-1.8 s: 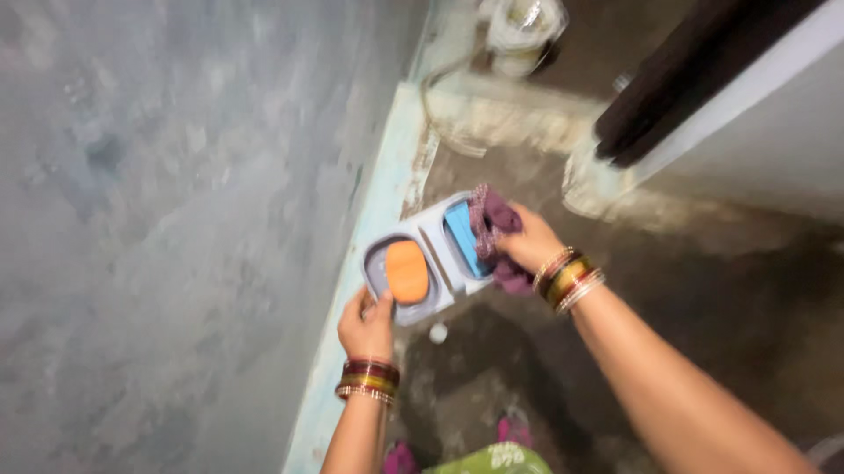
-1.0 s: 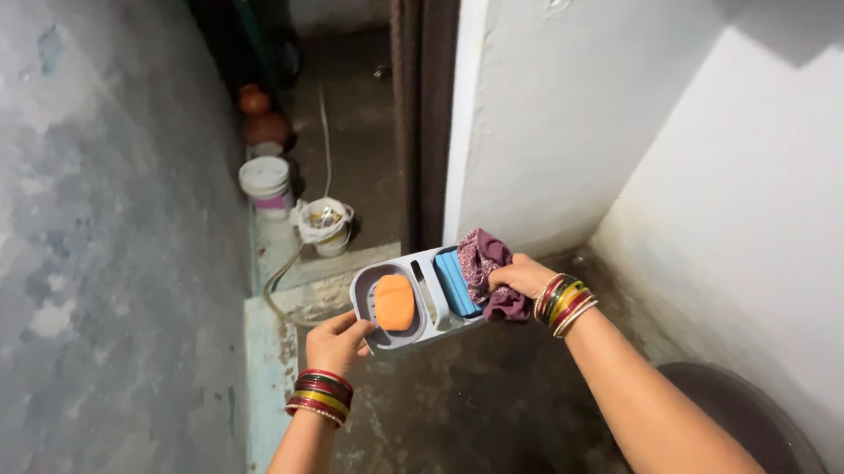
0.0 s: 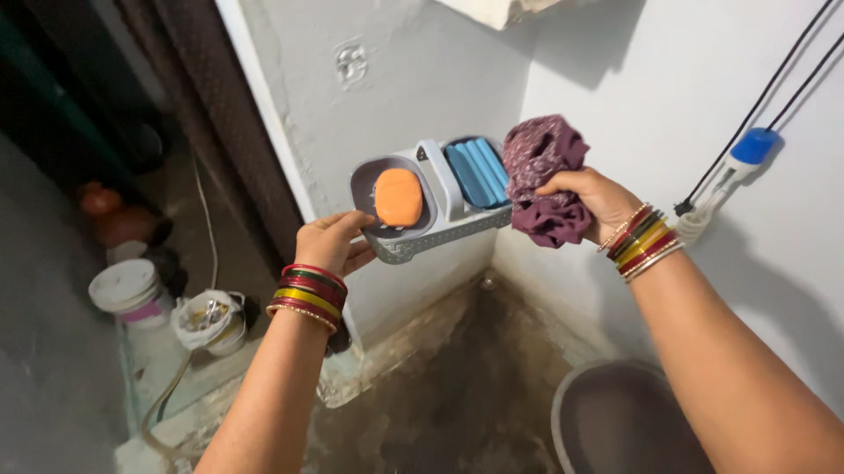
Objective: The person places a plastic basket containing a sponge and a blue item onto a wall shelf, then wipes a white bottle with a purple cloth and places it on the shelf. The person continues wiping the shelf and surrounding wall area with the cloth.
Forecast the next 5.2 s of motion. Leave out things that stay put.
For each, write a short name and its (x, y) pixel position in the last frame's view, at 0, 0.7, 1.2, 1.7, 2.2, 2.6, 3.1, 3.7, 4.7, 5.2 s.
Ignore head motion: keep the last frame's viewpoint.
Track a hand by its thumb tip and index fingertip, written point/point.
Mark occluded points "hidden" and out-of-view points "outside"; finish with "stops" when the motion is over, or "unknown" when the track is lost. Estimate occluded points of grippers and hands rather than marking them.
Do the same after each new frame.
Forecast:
grey plastic basket with orange and blue soaps: (435, 198) outside outside outside outside outside outside outside outside outside
purple patterned cloth: (546, 179) outside outside outside outside outside outside outside outside outside
left hand: (363, 216)/(370, 217) outside/(437, 10) outside outside outside outside outside outside outside outside
right hand: (543, 186)/(527, 177) outside outside outside outside outside outside outside outside outside

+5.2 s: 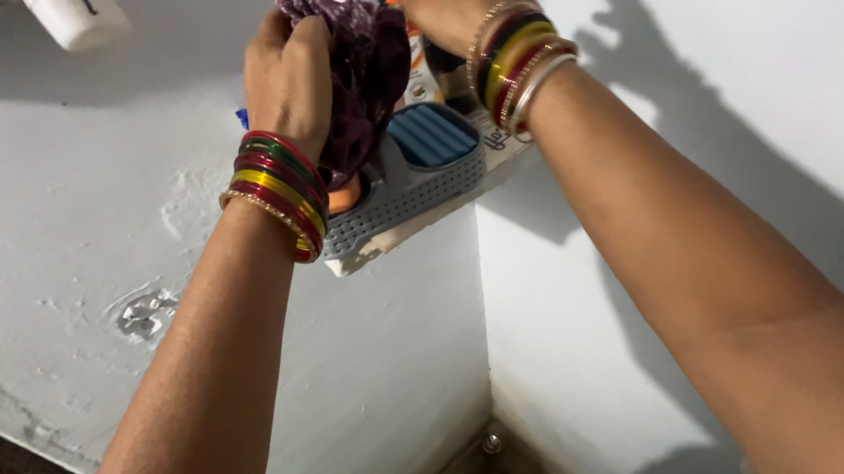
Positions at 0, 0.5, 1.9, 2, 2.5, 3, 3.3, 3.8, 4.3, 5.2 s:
grey plastic basket with orange and blue soaps: (402, 178) (402, 178) (402, 178) (402, 178) (402, 178) (402, 178) (402, 178) (402, 178) (402, 178) (383, 186)
purple patterned cloth: (356, 82) (373, 102) (366, 101) (368, 101) (371, 100) (372, 103) (374, 101) (362, 108) (357, 110) (331, 294)
clear bottle of amber liquid with orange cap: (419, 68) (410, 62) (499, 72) (504, 73) (503, 77) (516, 74) (520, 70) (518, 70) (521, 84) (521, 84)
left hand: (315, 29)/(323, 33) (364, 61)/(337, 93) (353, 60)/(328, 90) (351, 60)/(327, 90) (353, 60)/(329, 92) (353, 63)/(327, 92) (355, 62)/(331, 93) (335, 58)/(313, 73) (330, 53)/(323, 49) (362, 292)/(316, 223)
right hand: outside/(418, 27) (379, 36)/(409, 18) (491, 44)/(494, 42) (496, 41)/(501, 38) (492, 70)/(510, 46) (501, 76)/(514, 59) (506, 68)/(527, 57) (507, 76)/(533, 42) unknown

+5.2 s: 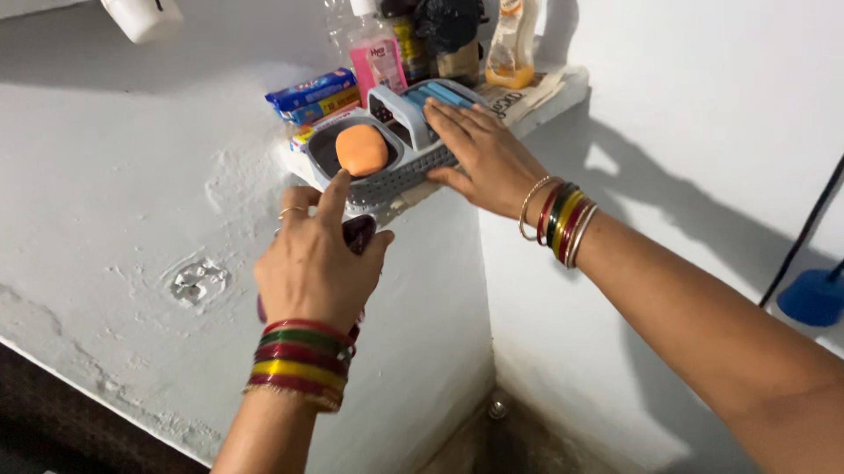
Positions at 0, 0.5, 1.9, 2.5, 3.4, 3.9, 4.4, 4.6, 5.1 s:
grey plastic basket with orange and blue soaps: (398, 142) (402, 139) (423, 112) (429, 114) (429, 114) hidden hidden hidden hidden
purple patterned cloth: (356, 237) (380, 257) (372, 234) (323, 281) outside outside outside outside outside
left hand: (384, 235)/(341, 174) (392, 209)/(318, 169) (399, 164)/(359, 162) (286, 212)/(292, 244) outside outside outside outside outside
right hand: (432, 178)/(430, 110) (451, 166)/(454, 97) (477, 118)/(483, 68) (368, 193)/(365, 133) (308, 432)/(303, 400) (317, 440)/(308, 416) outside outside outside

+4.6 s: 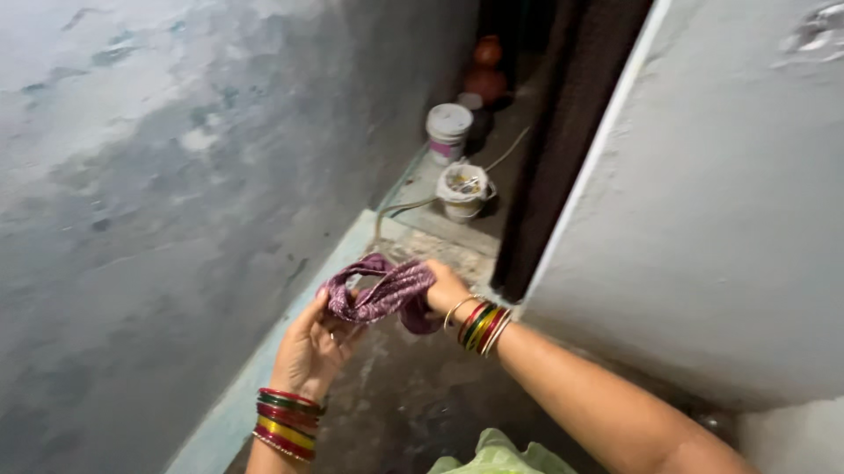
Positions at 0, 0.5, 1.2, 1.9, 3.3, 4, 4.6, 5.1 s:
purple patterned cloth: (384, 290) (257, 378) (217, 376) (250, 327) (374, 436) (373, 421) (390, 415) (316, 313)
small white bottle with label: hidden hidden (331, 403) (331, 403) (331, 403) (348, 409) (368, 415) (314, 341)
left hand: (324, 294)/(347, 290) (216, 372)/(258, 370) (201, 379)/(209, 371) (233, 337)/(240, 334) (353, 437)/(370, 445) (371, 444)/(383, 453) (385, 432)/(375, 420) (337, 348)/(326, 353)
right hand: (406, 278)/(405, 274) (250, 344)/(236, 360) (214, 348)/(226, 352) (243, 317)/(243, 309) (379, 431)/(371, 405) (380, 432)/(362, 418) (379, 419)/(374, 411) (313, 327)/(315, 302)

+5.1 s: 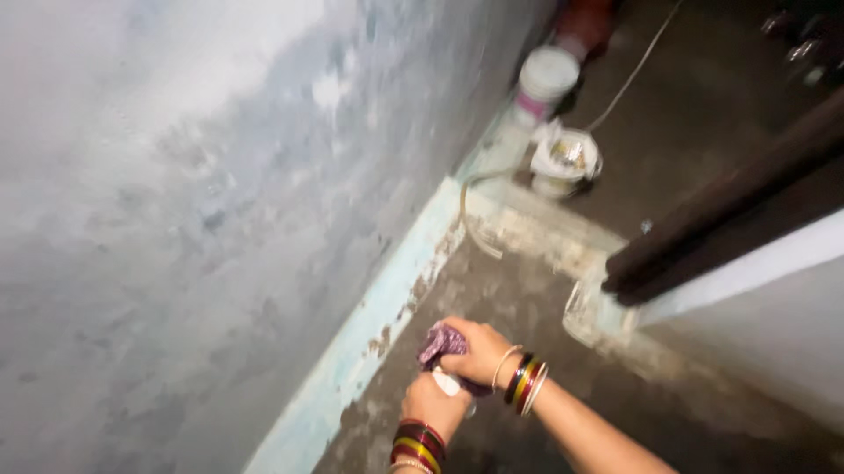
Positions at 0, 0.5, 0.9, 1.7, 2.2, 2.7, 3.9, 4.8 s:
purple patterned cloth: (446, 348) (534, 295) (634, 288) outside outside outside outside (796, 375)
small white bottle with label: (446, 383) (466, 306) (558, 342) (713, 314) (761, 216) (770, 206) (732, 234) (724, 282)
left hand: (469, 389)/(450, 389) (495, 323)/(458, 305) (607, 378)/(598, 307) (721, 290)/(715, 284) (804, 189)/(807, 205) (828, 177)/(811, 188) (796, 260)/(736, 201) (743, 307)/(748, 263)
right hand: (446, 367)/(440, 332) (504, 327)/(559, 260) (593, 339)/(598, 243) (808, 266)/(825, 191) outside outside outside (805, 327)/(827, 301)

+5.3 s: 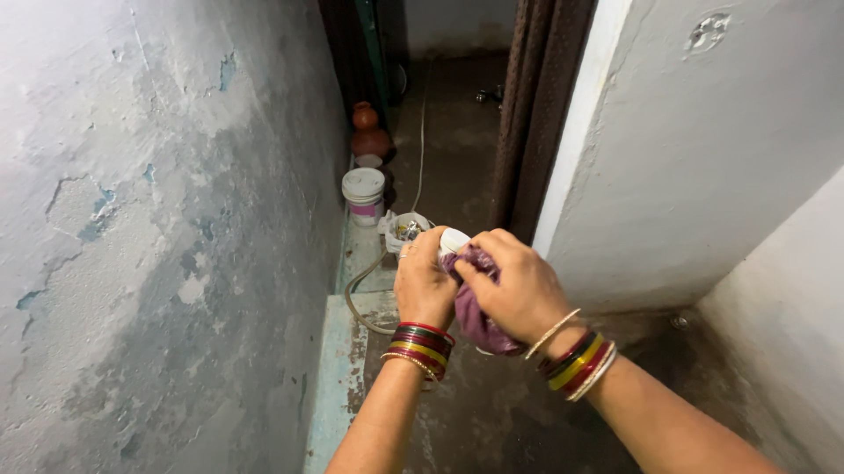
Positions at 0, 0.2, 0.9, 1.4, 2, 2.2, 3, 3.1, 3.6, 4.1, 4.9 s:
purple patterned cloth: (480, 296) (489, 273) (498, 326) (505, 335) (508, 338) (511, 338) (531, 338) (523, 335) (516, 325) (527, 330) (621, 245)
small white bottle with label: (452, 246) (452, 248) (453, 248) (461, 268) (466, 268) (468, 268) (476, 273) (471, 263) (470, 244) (481, 261) (510, 224)
left hand: (461, 258)/(450, 233) (470, 260)/(456, 232) (469, 234)/(455, 216) (448, 237)/(440, 220) (445, 234)/(434, 209) (444, 233)/(434, 210) (457, 225)/(454, 205) (466, 225)/(454, 199) (485, 207)/(461, 189) (499, 215)/(494, 194) (511, 195)/(496, 194)
right hand: (462, 262)/(469, 252) (474, 237)/(478, 226) (459, 295)/(456, 262) (469, 305)/(468, 276) (471, 303)/(470, 277) (472, 302)/(470, 276) (489, 298)/(471, 288) (482, 298)/(475, 280) (469, 298)/(490, 246) (484, 304)/(485, 284) (623, 191)/(615, 189)

